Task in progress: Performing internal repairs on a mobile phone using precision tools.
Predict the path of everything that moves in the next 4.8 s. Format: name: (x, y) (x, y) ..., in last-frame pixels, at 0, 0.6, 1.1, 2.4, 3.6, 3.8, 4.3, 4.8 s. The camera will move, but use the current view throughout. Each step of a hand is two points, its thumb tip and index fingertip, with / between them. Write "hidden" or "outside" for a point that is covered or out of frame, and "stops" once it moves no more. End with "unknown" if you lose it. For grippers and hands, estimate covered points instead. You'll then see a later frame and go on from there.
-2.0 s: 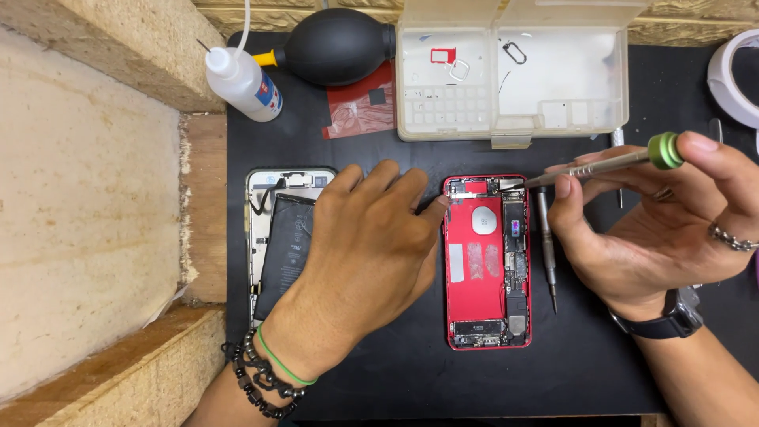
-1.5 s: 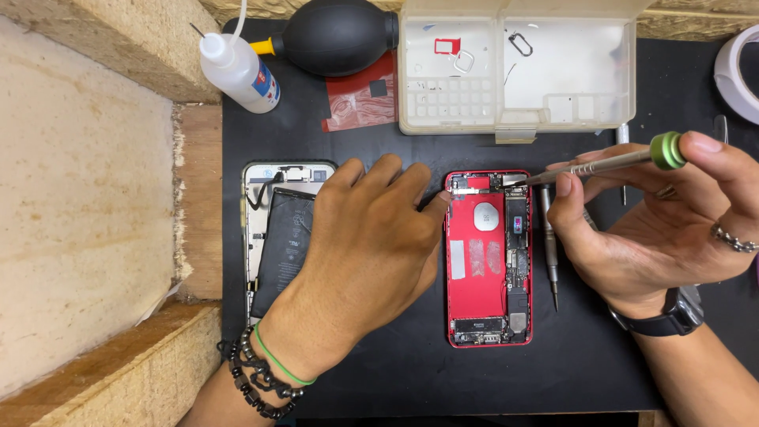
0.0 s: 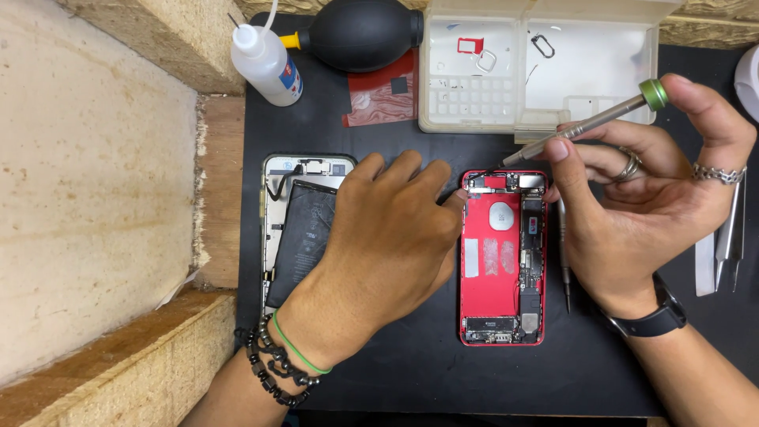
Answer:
silver screwdriver with green cap: (578, 129) (579, 130) (582, 131) (580, 129) (636, 142) (631, 141) stops
right hand: (556, 131)/(674, 98) (557, 137)/(673, 98) (559, 135)/(679, 97) (558, 133)/(672, 95) (614, 138)/(745, 97) (612, 137)/(737, 97) (610, 138)/(733, 98) (607, 140)/(731, 99)

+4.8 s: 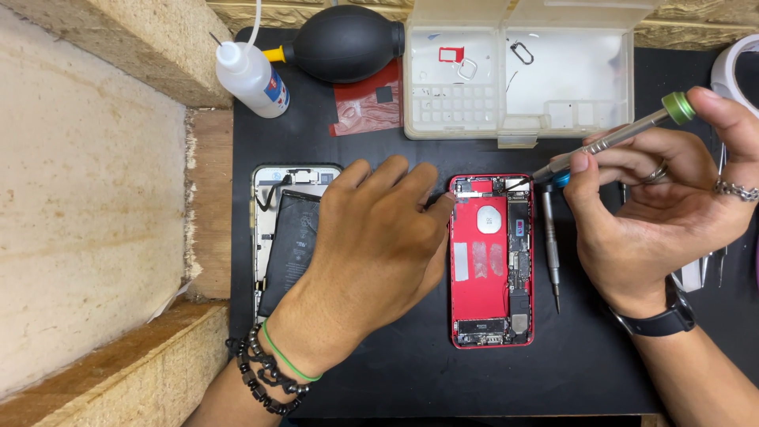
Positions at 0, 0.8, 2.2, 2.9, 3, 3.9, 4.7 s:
silver screwdriver with green cap: (604, 144) (599, 146) (612, 155) (651, 154) (650, 154) (635, 152) (617, 172)
left hand: (436, 215)/(419, 232) (438, 214)/(449, 196) (442, 214)/(454, 192) (447, 209)/(460, 192) (445, 205)/(454, 195) (445, 203)/(456, 192) (449, 207)/(460, 190)
right hand: (584, 140)/(698, 98) (577, 144)/(695, 105) (590, 152)/(715, 120) (634, 143)/(734, 110) (626, 147)/(733, 110) (611, 142)/(728, 103) (583, 160)/(686, 143)

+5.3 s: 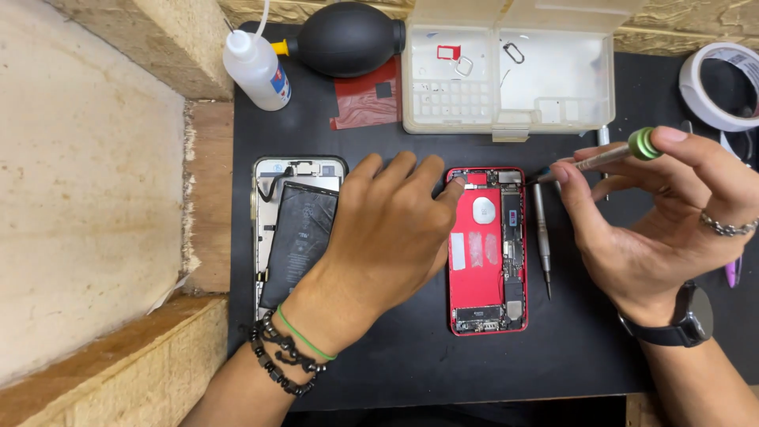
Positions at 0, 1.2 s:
right hand: (566, 154)/(665, 141) (544, 193)/(658, 176)

